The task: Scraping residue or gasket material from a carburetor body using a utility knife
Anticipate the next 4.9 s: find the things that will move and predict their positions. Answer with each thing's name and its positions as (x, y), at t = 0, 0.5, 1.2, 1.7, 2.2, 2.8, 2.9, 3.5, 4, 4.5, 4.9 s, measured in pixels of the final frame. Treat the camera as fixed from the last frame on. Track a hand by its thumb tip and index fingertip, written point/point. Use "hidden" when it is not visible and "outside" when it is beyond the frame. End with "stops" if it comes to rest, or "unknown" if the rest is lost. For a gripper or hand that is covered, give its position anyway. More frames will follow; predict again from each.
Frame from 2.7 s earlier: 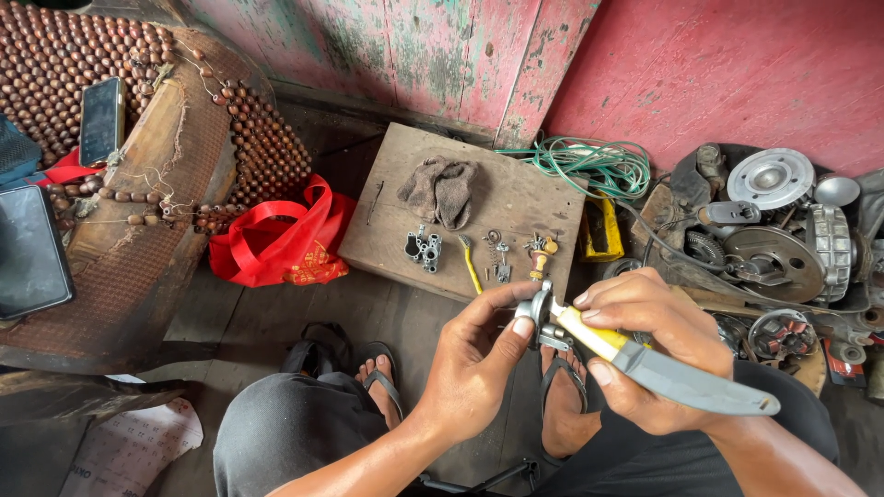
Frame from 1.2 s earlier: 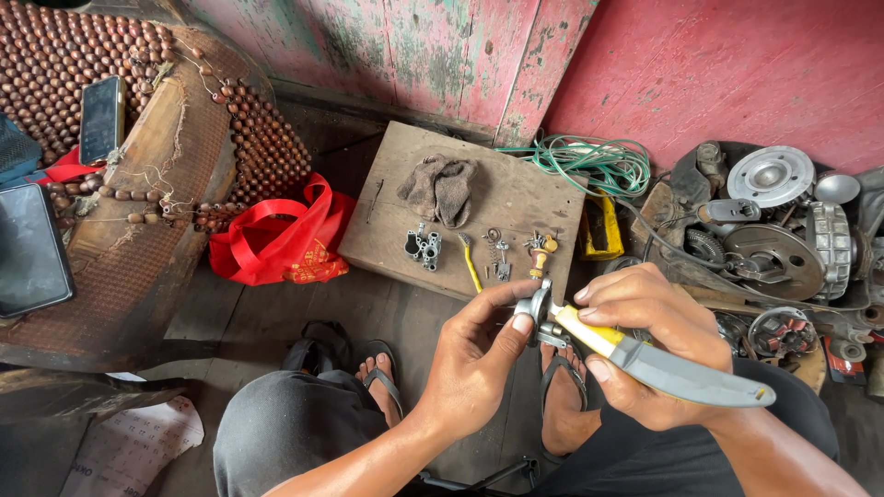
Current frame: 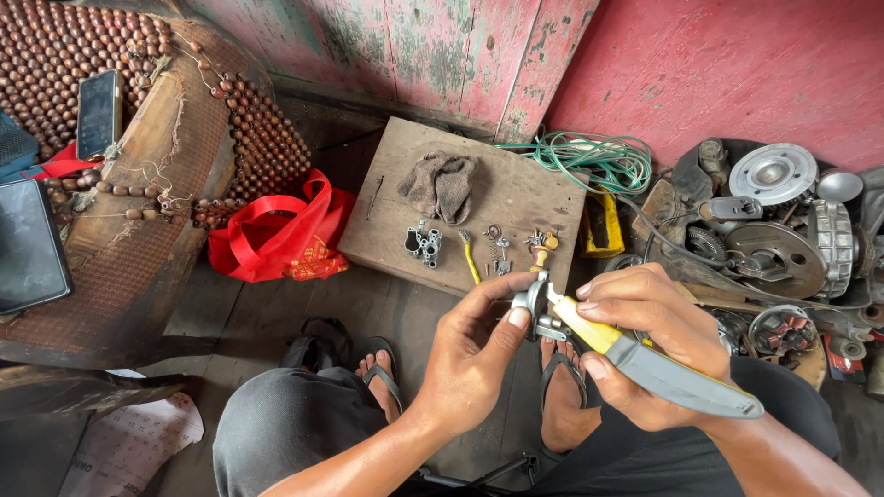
yellow and gray utility knife: (646, 366) (647, 372) (654, 375) (645, 383) (722, 356) (680, 382) (671, 381) (657, 368) (741, 350) (691, 368) (671, 365)
gray metal carburetor bowl: (537, 308) (542, 313) (543, 316) (543, 317) (543, 326) (543, 323) (544, 321) (549, 317) (553, 323) (549, 319) (545, 317)
left hand: (523, 310)/(536, 279) (524, 314)/(541, 284) (523, 313)/(544, 286) (524, 312)/(544, 286) (514, 310)/(552, 296) (517, 310)/(550, 296) (522, 312)/(551, 294) (530, 314)/(546, 290) (525, 317)/(555, 299) (519, 314)/(551, 290) (522, 307)/(552, 290)
right hand: (589, 359)/(588, 311) (592, 363)/(582, 317) (595, 359)/(590, 315) (588, 358)/(590, 319) (666, 336)/(674, 293) (617, 364)/(616, 325) (612, 360)/(613, 322) (596, 349)/(600, 311) (675, 347)/(668, 304) (623, 355)/(624, 319) (607, 354)/(602, 323)

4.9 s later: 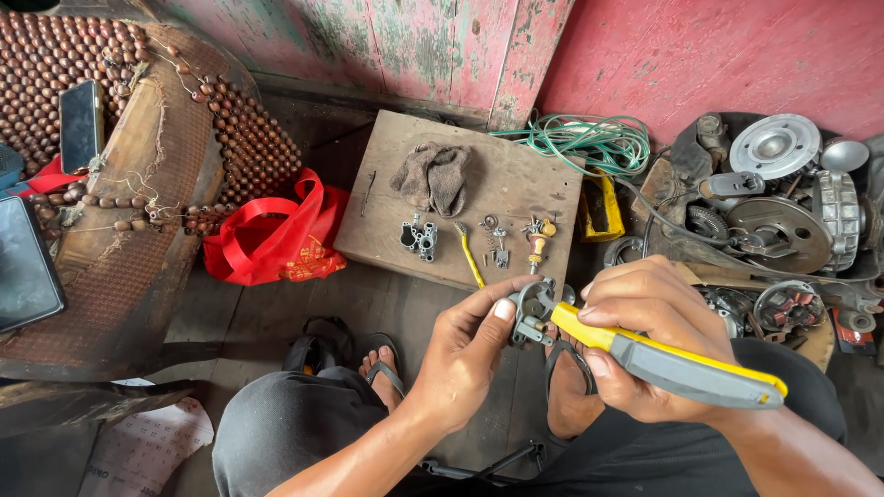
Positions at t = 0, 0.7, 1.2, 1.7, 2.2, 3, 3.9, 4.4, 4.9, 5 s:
yellow and gray utility knife: (659, 359) (657, 355) (659, 354) (664, 331) (658, 312) (651, 317) (650, 321) (648, 317) (645, 309) (638, 314)
right hand: (594, 350)/(587, 318) (590, 345)/(586, 311) (592, 344)/(586, 311) (600, 331)/(587, 308) (594, 323)/(599, 286) (594, 327)/(592, 291) (594, 330)/(589, 294) (595, 330)/(589, 292) (598, 329)/(588, 292) (590, 330)/(585, 295)

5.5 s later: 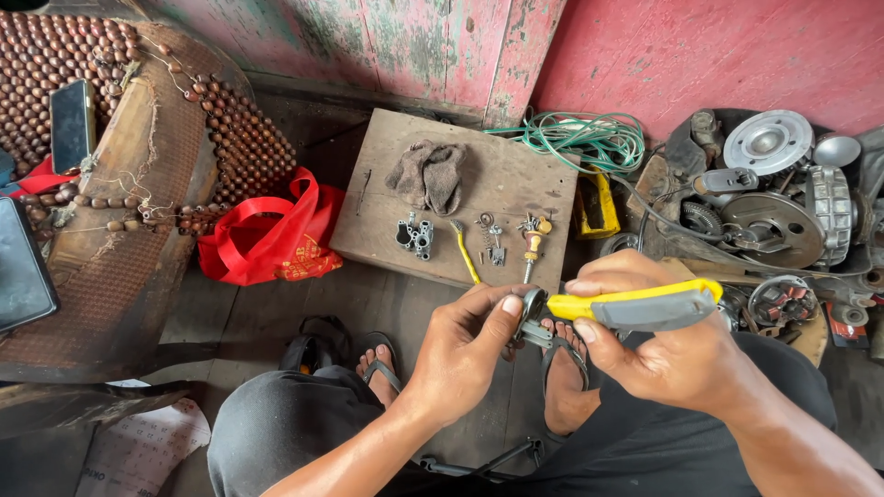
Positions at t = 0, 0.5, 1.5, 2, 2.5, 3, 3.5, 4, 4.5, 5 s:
yellow and gray utility knife: (628, 306) (637, 307) (643, 320) (641, 319) (632, 326) (639, 329) (636, 329) (636, 338) stops
left hand: (514, 303)/(536, 292) (509, 297)/(537, 293) (505, 299)/(544, 299) (512, 302)/(541, 295) (507, 295)/(547, 303) (510, 299)/(547, 307) (514, 303)/(551, 320) (511, 300)/(547, 317) (514, 302)/(552, 317) (511, 306)/(548, 301)
right hand: (585, 324)/(579, 289) (588, 321)/(584, 285) (592, 329)/(586, 289) (590, 331)/(583, 292) (588, 333)/(580, 294) (589, 334)/(582, 298) (585, 331)/(580, 298) (592, 342)/(579, 308) (585, 338)/(582, 298) (589, 335)/(578, 299)

